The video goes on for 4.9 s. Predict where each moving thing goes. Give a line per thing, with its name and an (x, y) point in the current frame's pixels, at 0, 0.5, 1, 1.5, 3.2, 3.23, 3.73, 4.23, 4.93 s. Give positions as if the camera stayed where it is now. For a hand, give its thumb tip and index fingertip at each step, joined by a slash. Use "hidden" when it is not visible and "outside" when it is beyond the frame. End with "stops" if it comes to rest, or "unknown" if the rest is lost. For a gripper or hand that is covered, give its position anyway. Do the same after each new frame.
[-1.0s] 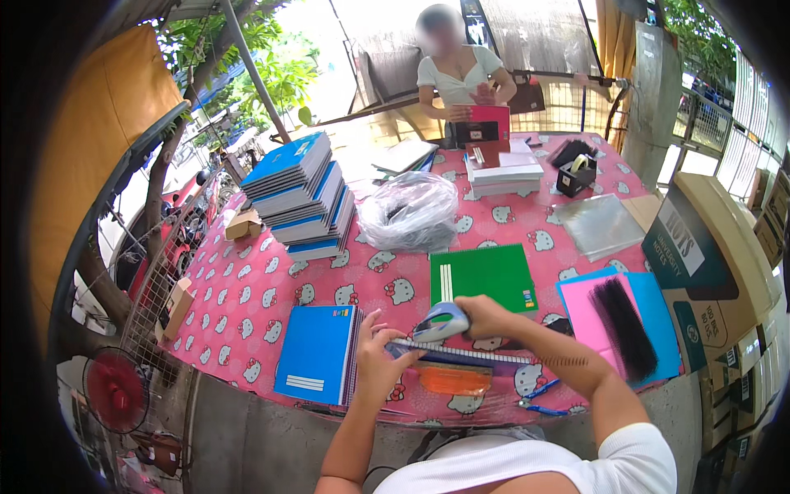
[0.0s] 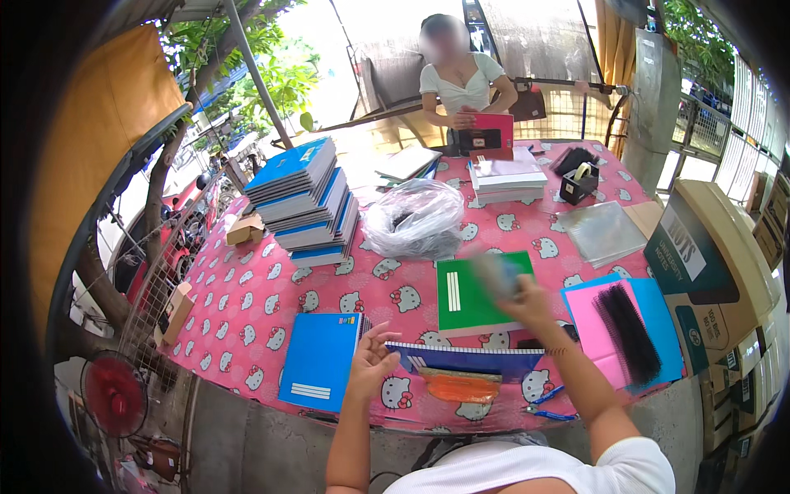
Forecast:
blue and grey slipper: (496, 279) (568, 310) stops
dark blue spiral notebook: (465, 362) (470, 356) (489, 349) (530, 344) (324, 359) stops
blue-handled pliers: (546, 405) (542, 407) (566, 406) (514, 383) (550, 386) stops
left hand: (391, 346)/(390, 335) (398, 335)/(400, 323) (440, 334)/(434, 323) (496, 352)/(493, 340) (372, 315)/(365, 298) (377, 317)/(369, 298) (458, 385)/(469, 356) (448, 318)/(438, 304) (422, 304)/(422, 299)
right hand: (501, 307)/(514, 290) (537, 407)/(535, 384) (552, 421)/(564, 397) (507, 398)/(518, 367) (536, 291)/(549, 289) (531, 293)/(547, 291) (530, 294)/(547, 280) (524, 292)/(540, 286) (449, 336)/(437, 329)

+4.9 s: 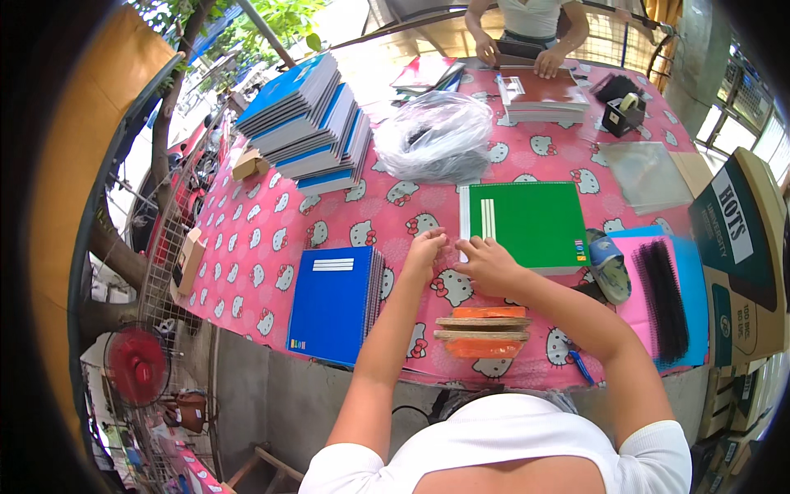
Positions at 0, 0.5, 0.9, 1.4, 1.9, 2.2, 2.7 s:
green notebook: (523, 225) (523, 224) (526, 225) (521, 227) (511, 206) (509, 207) (501, 299)
left hand: (444, 235)/(443, 228) (447, 256)/(452, 252) (450, 256)/(455, 252) (479, 222)/(474, 208) (462, 208)/(451, 189) (458, 220)/(452, 205) (424, 312)/(410, 285)
right hand: (473, 276)/(460, 267) (473, 269)/(461, 265) (474, 265)/(464, 259) (509, 263)/(504, 235) (556, 222)/(561, 204) (553, 240)/(556, 222) (539, 329)/(543, 311)

